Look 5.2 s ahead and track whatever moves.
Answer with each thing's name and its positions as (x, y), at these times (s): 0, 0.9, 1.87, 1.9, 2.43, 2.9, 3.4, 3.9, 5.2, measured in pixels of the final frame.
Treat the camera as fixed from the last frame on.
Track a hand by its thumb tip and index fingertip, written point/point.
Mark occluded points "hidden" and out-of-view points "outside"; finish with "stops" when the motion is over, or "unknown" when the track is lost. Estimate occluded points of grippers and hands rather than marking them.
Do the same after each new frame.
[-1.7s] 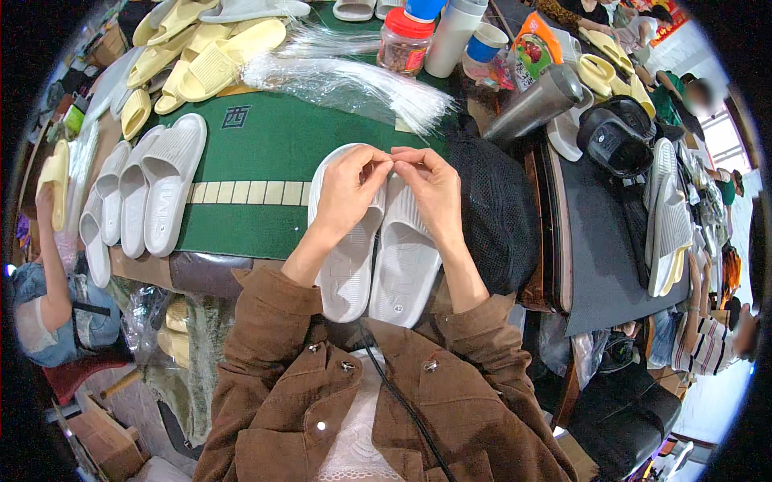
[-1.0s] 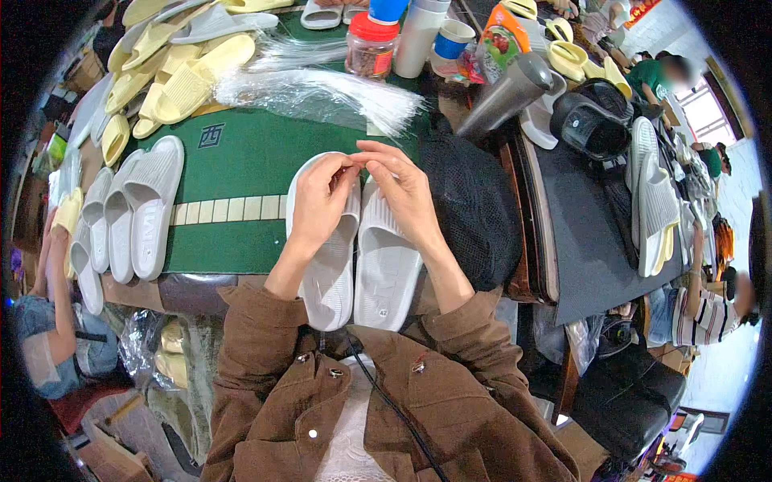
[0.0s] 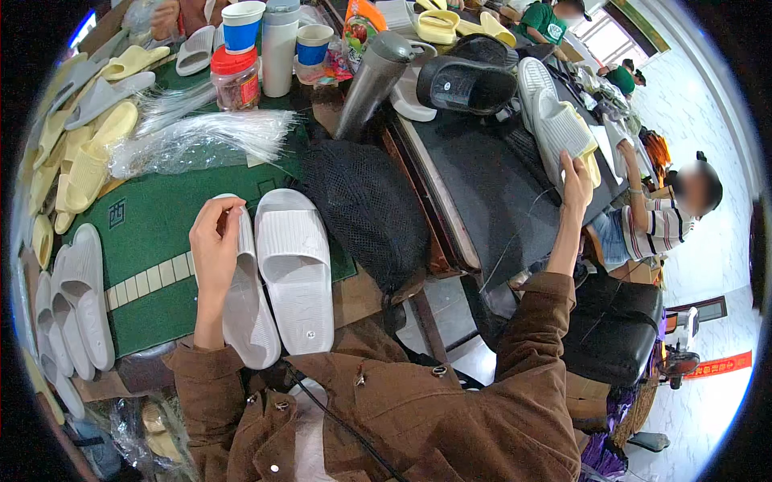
light grey slide slipper: (247, 287) (247, 287) (247, 287) (247, 287) (201, 282) (59, 316) (36, 319) hidden hidden
light grey slide slipper: (296, 270) (296, 270) (296, 270) (296, 270) (275, 269) (103, 281) (58, 309) (43, 329) (43, 329)
light grey ribbed slide slipper: (562, 133) (498, 188) (470, 210) (469, 211) (509, 232) (436, 243) (362, 254) (185, 266) (213, 299)
light grey ribbed slide slipper: (537, 102) (525, 148) (512, 161) (513, 160) (525, 162) (471, 174) (390, 175) (242, 238) (274, 270)
left hand: (234, 209)/(237, 203) (234, 209)/(237, 202) (250, 307)/(248, 282) (259, 312)/(255, 284) (262, 294)/(248, 260) (93, 299)/(81, 285) (44, 315)/(36, 303) (157, 269)/(142, 241) (209, 297)/(208, 255)
right hand: (562, 151)/(561, 159) (530, 207)/(529, 213) (504, 194)/(515, 190) (504, 190)/(514, 192) (516, 219)/(512, 205) (457, 230)/(458, 208) (380, 225)/(379, 202) (226, 247)/(225, 231) (491, 277)/(475, 212)

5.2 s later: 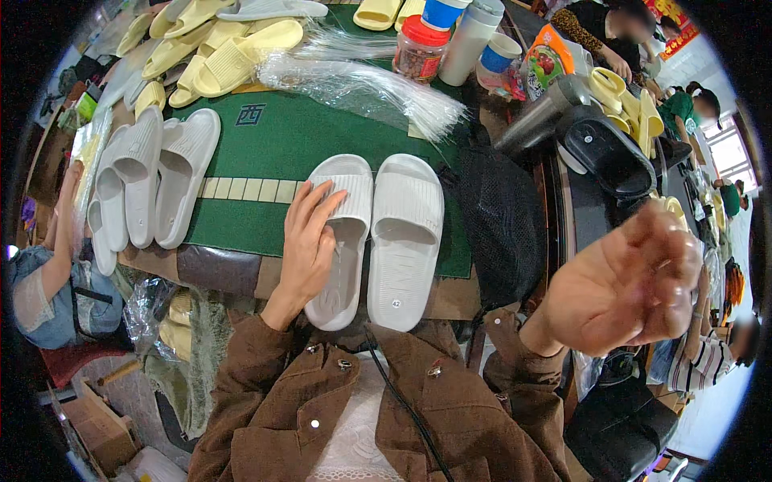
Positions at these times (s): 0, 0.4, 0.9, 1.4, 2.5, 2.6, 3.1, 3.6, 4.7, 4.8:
clear plastic tie: hidden hidden hidden hidden (438, 107) (438, 112) (383, 182) (413, 279) (380, 250) (381, 248)
left hand: (322, 233)/(340, 195) (318, 231)/(341, 195) (320, 233)/(342, 194) (324, 231)/(343, 192) (334, 233)/(349, 194) (333, 233)/(349, 195) (388, 245)/(375, 184) (327, 262)/(337, 250) (373, 264)/(352, 219) (381, 258)/(353, 213)
right hand: (632, 326)/(648, 277) (471, 192)/(472, 179) (458, 178)/(452, 171) (560, 121)/(566, 95) (439, 104)/(440, 103) (440, 106)/(440, 104) (392, 196)/(390, 187) (524, 247)/(519, 246) (404, 265)/(410, 224) (398, 246)/(399, 226)

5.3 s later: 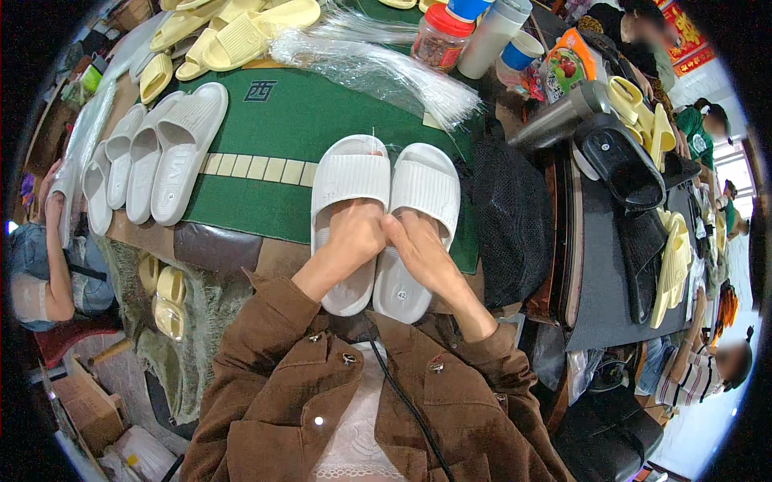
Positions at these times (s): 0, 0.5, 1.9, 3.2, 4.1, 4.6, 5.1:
black slide slipper with size sticker: (619, 161) (619, 161) (619, 161) (619, 161) (619, 161) (619, 161) (672, 201)
clear plastic tie: (374, 142) (399, 148) (405, 143) (401, 141) hidden hidden hidden
left hand: (399, 224)/(373, 224) (403, 219)/(378, 205) (397, 150)/(397, 141) (395, 151)/(399, 147) (391, 153)/(399, 135) (389, 153)/(396, 144) (390, 153)/(397, 144)
right hand: (385, 221)/(395, 225) (427, 155)/(426, 146) (415, 134)/(403, 134) (410, 140)/(400, 131) (667, 232)/(641, 208) (634, 192)/(668, 187) (696, 219)/(693, 208)

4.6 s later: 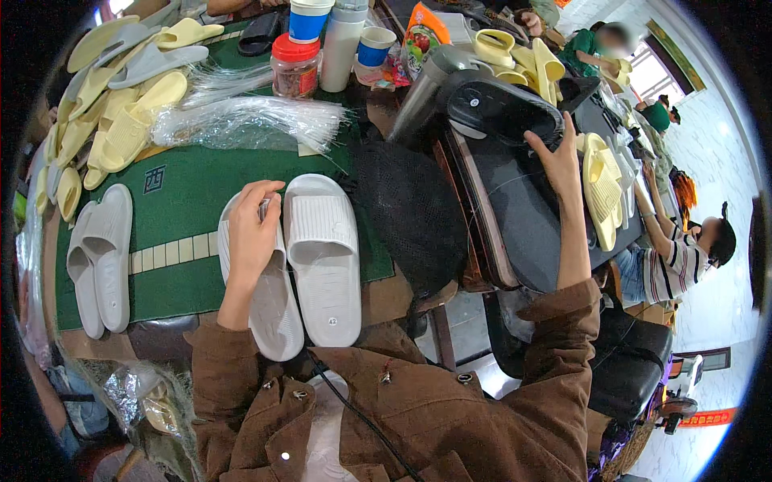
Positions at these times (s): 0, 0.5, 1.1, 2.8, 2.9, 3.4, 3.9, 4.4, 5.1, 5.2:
light grey ribbed slide slipper: (265, 277) (265, 277) (265, 277) (265, 277) (265, 277) (254, 265) (210, 271) (94, 268) (61, 274) (59, 273)
light grey ribbed slide slipper: (323, 258) (323, 258) (323, 258) (323, 258) (323, 258) (323, 258) (280, 254) (152, 253) (97, 266) (96, 267)
black slide slipper: (507, 120) (515, 116) (529, 221) (512, 196) (512, 196) (512, 196) (512, 196) (520, 194) (544, 172) (491, 170)
black slide slipper with size sticker: (502, 106) (570, 123) (583, 233) (543, 255) (543, 254) (541, 251) (536, 251) (539, 262) (524, 268) (482, 269)
left hand: (274, 197)/(278, 186) (274, 197)/(279, 186) (275, 198)/(279, 187) (282, 237)/(286, 213) (285, 248)/(288, 220) (320, 308)/(314, 267) (276, 273)/(250, 249) (136, 260)/(124, 246) (85, 278)/(75, 262) (88, 284)/(75, 269)
right hand: (530, 132)/(567, 111) (607, 129)/(601, 119) (618, 196)/(614, 182) (583, 225)/(580, 195) (585, 225)/(583, 194) (589, 240)/(589, 219) (541, 205)/(547, 182) (556, 199)/(554, 192) (575, 255)/(580, 244) (526, 258)/(535, 247)

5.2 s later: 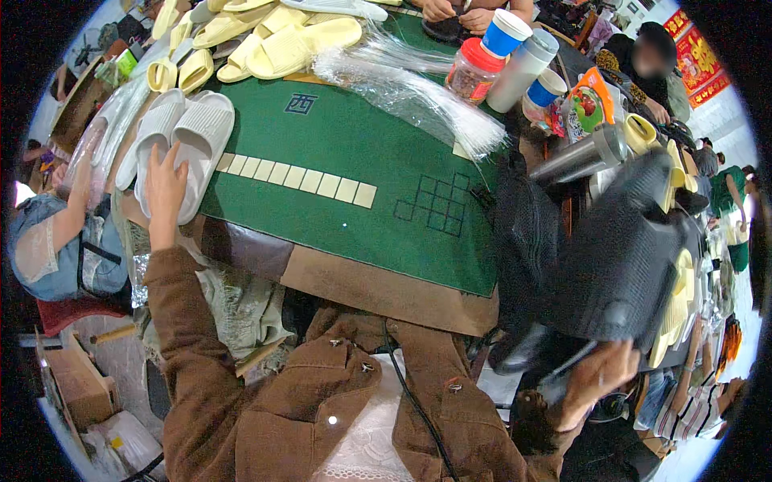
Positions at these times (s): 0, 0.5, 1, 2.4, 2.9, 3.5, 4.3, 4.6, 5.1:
black slide slipper: (615, 247) (387, 222) (402, 235) stops
black slide slipper with size sticker: (567, 325) (455, 236) (458, 260) stops
clear plastic tie: hidden hidden hidden (458, 142) (468, 160) (443, 214) (504, 295) (471, 348) (432, 300)
left hand: (181, 162)/(174, 142) (324, 207)/(320, 176) (433, 215)/(426, 173) (439, 240)/(441, 215) (437, 241)/(439, 215) (439, 235)/(441, 191) (408, 317)/(425, 310) (401, 328)/(413, 324) (401, 269)/(407, 267)
right hand: (608, 331)/(616, 325) (411, 230)/(420, 207) (656, 254)/(588, 167) (463, 146)/(459, 142) (463, 169)/(469, 171) (457, 225)/(454, 224) (558, 254)/(544, 237) (510, 273)/(510, 243) (462, 281)/(459, 271)

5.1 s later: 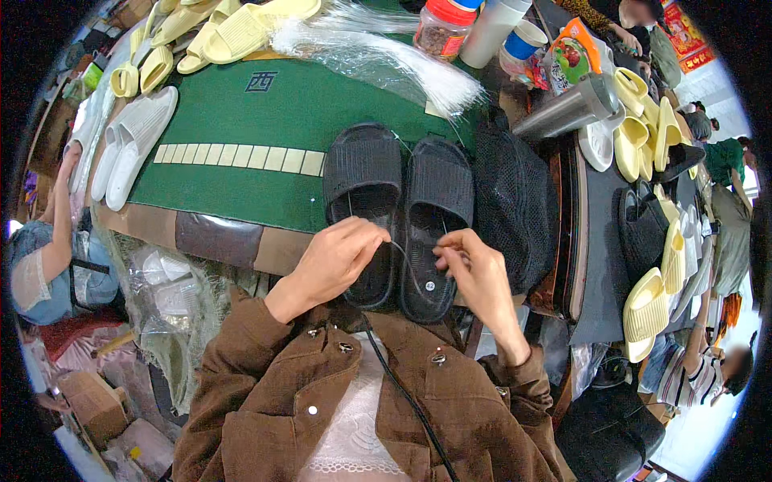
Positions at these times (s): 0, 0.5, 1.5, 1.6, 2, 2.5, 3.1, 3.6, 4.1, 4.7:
clear plastic tie: (413, 271) (401, 227) (452, 126) (454, 128) (446, 135) (396, 120) (391, 114) (406, 128) (407, 120) (405, 115)
left hand: (376, 241)/(383, 238) (406, 261)/(378, 180) (415, 227)/(382, 190) (413, 226)/(382, 191) (412, 224)/(382, 192) (412, 224)/(383, 201) (415, 222)/(381, 199) (376, 190)/(382, 174) (401, 117)/(404, 122) (385, 113)/(400, 106)
right hand: (444, 249)/(440, 238) (419, 221)/(421, 216) (454, 141)/(464, 138) (454, 146)/(468, 147) (453, 146)/(454, 136) (390, 129)/(393, 120) (369, 131)/(378, 131) (408, 115)/(408, 118) (415, 116)/(414, 113) (415, 125)/(414, 115)

